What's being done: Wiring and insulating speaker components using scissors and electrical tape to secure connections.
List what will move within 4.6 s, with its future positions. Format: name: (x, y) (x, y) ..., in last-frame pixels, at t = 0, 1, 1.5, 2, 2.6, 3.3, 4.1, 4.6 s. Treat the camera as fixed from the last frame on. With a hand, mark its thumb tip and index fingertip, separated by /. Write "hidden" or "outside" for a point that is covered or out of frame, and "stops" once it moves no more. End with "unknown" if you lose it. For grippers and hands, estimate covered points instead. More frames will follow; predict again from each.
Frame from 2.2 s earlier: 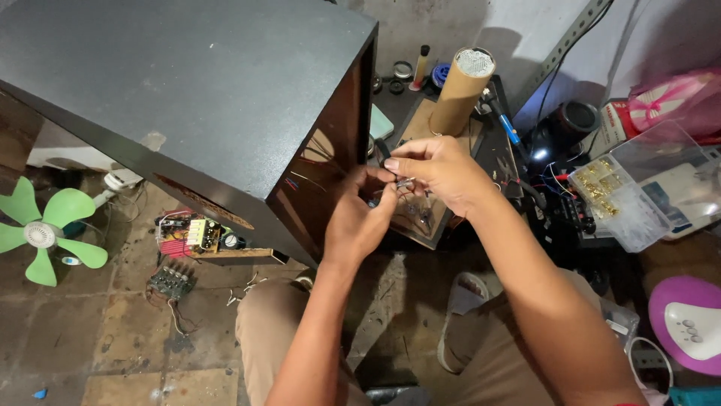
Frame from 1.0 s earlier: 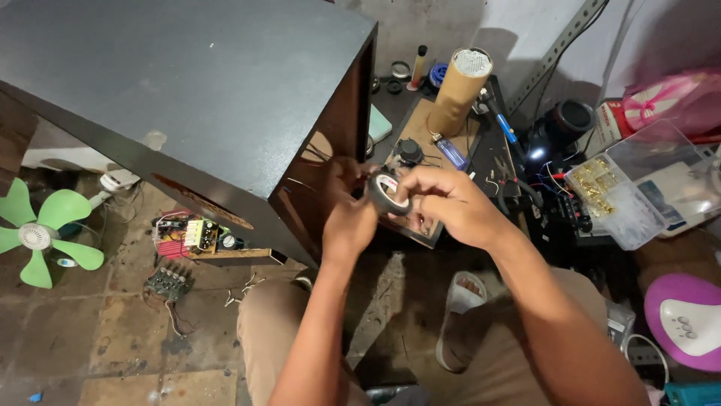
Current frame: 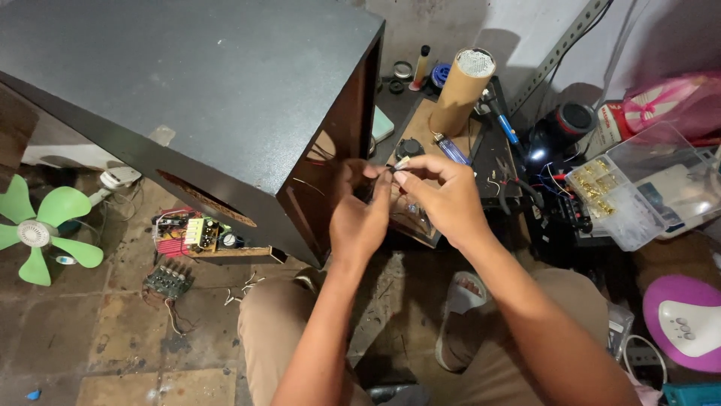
black electrical tape roll: (398, 168) (416, 173) (390, 188) (389, 221) (409, 220) (403, 219) (406, 219) (407, 215)
dark speaker wire with spliced joint: (385, 170) (363, 184) (352, 191) (354, 202) (363, 204) stops
left hand: (395, 168)/(372, 168) (400, 176)/(387, 161) (367, 200)/(375, 214) (364, 229)/(375, 233) (372, 224)/(386, 234) (377, 226)/(387, 230) (381, 229)/(382, 229) (376, 231)/(379, 232)
right hand: (395, 180)/(394, 171) (399, 184)/(393, 178) (373, 203)/(378, 201) (377, 232)/(374, 218) (403, 220)/(397, 205) (400, 231)/(398, 215) (400, 228)/(392, 226) (401, 223)/(387, 225)

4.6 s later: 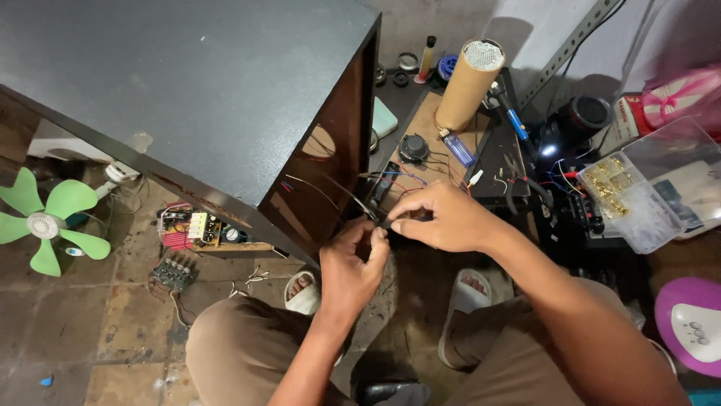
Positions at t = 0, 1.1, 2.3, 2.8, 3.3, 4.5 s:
black electrical tape roll: (410, 215) (389, 218) (375, 220) (364, 213) (417, 230) (390, 223)
dark speaker wire with spliced joint: (364, 208) (349, 213) (344, 206) (335, 187) (372, 197) (376, 186)
left hand: (377, 232)/(380, 233) (370, 240)/(372, 254) (369, 235)/(375, 256) (381, 229)/(396, 254) (394, 209)/(402, 212) (382, 215)/(383, 209)
right hand: (403, 224)/(389, 226) (381, 228)/(371, 230) (370, 236)/(361, 224) (351, 228)/(348, 207) (399, 221)/(396, 207) (409, 194)/(405, 194)

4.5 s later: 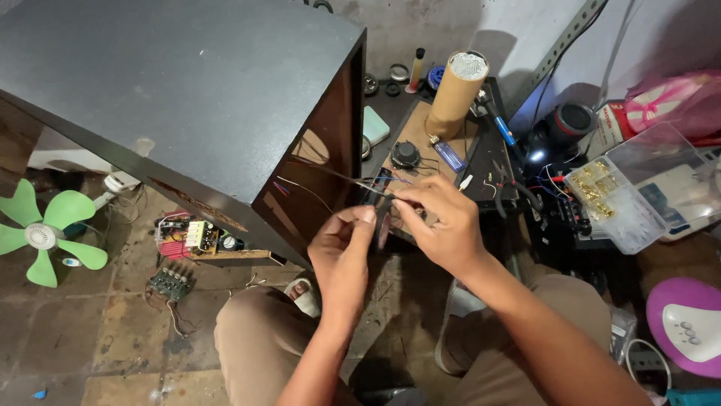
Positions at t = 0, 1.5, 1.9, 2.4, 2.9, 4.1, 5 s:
black electrical tape roll: (382, 223) hidden hidden hidden hidden hidden (361, 216)
left hand: (373, 215)/(375, 210) (379, 210)/(375, 198) (382, 210)/(380, 201) (383, 210)/(384, 201) (378, 212)/(379, 207) (383, 211)/(378, 206) (371, 213)/(363, 200)
right hand: (399, 195)/(395, 195) (391, 205)/(390, 193) (387, 211)/(386, 199) (392, 209)/(389, 199) (391, 219)/(389, 202) (394, 212)/(391, 195) (389, 206)/(386, 192)

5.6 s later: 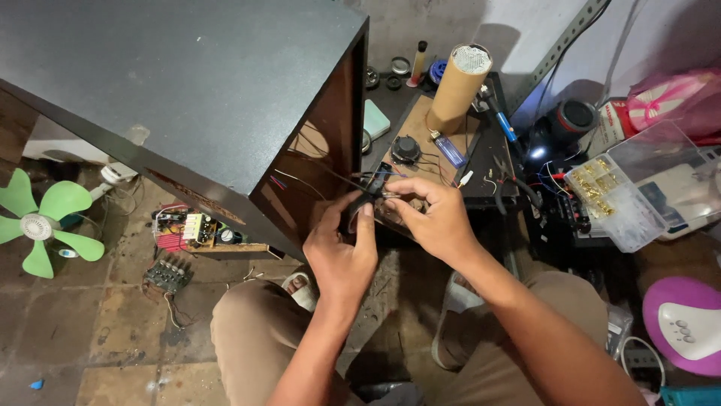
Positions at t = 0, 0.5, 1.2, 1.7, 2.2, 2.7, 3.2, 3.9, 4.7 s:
black electrical tape roll: (354, 214) (360, 208) (361, 207) (359, 210) (359, 212) (356, 211) (358, 213) (368, 220) (374, 184)
dark speaker wire with spliced joint: (363, 187) (351, 183) (347, 178) (359, 183) (364, 185) (364, 185) (367, 186) (364, 184) (355, 189)
left hand: (364, 203)/(355, 190) (371, 207)/(354, 186) (378, 207)/(360, 187) (382, 207)/(360, 190) (377, 203)/(370, 194) (378, 206)/(370, 198) (376, 204)/(375, 196) (376, 209)/(374, 211) (364, 207)/(368, 209)

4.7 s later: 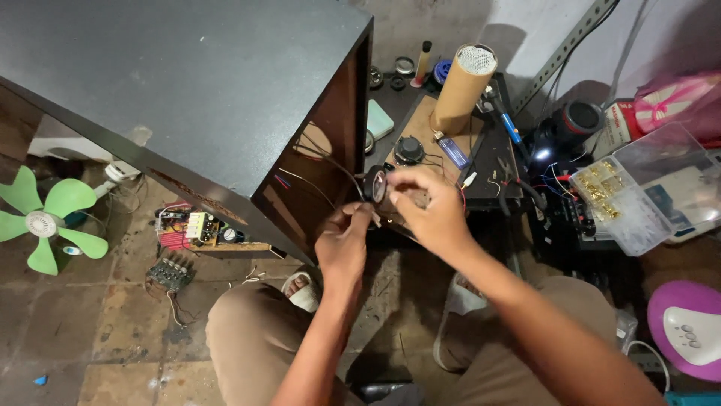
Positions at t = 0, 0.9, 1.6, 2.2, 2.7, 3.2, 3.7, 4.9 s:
black electrical tape roll: (377, 185) (388, 188) (401, 193) (351, 213) (347, 205) (346, 203) (352, 198) (385, 198)
dark speaker wire with spliced joint: (358, 189) (360, 187) (365, 190) (341, 179) (357, 187) (361, 187) (358, 182) (364, 184)
left hand: (367, 207)/(371, 210) (373, 208)/(382, 213) (381, 216)/(388, 222) (376, 224)/(381, 238) (373, 220)/(384, 237) (370, 216)/(384, 221) (363, 215)/(376, 219) (369, 208)/(383, 212)
right hand: (389, 201)/(384, 178) (403, 192)/(397, 175) (414, 196)/(410, 177) (353, 224)/(349, 207) (376, 162)/(378, 165) (370, 209)/(350, 191) (391, 187)/(358, 189) (392, 193)/(387, 187)

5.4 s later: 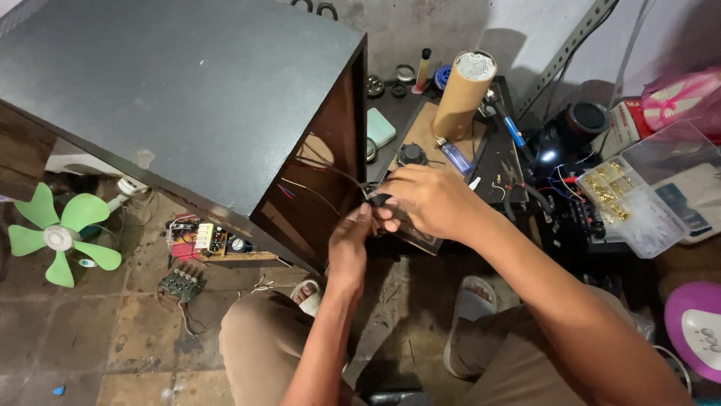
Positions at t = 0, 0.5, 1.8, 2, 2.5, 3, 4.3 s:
black electrical tape roll: (381, 201) (377, 199) (390, 197) (376, 202) (350, 200) (344, 199) (364, 205)
dark speaker wire with spliced joint: (362, 189) (362, 189) (363, 192) (353, 183) (337, 170) (333, 170) (358, 194)
left hand: (362, 206)/(391, 212) (364, 211)/(384, 231) (369, 214)/(379, 217) (369, 215)/(374, 212) (361, 217)/(382, 226) (361, 217)/(378, 237) (367, 222)/(387, 236)
right hand: (391, 195)/(383, 191) (382, 196)/(384, 189) (387, 203)/(389, 194) (361, 207)/(366, 197) (349, 201)/(359, 197) (334, 212)/(351, 192) (398, 190)/(369, 197)

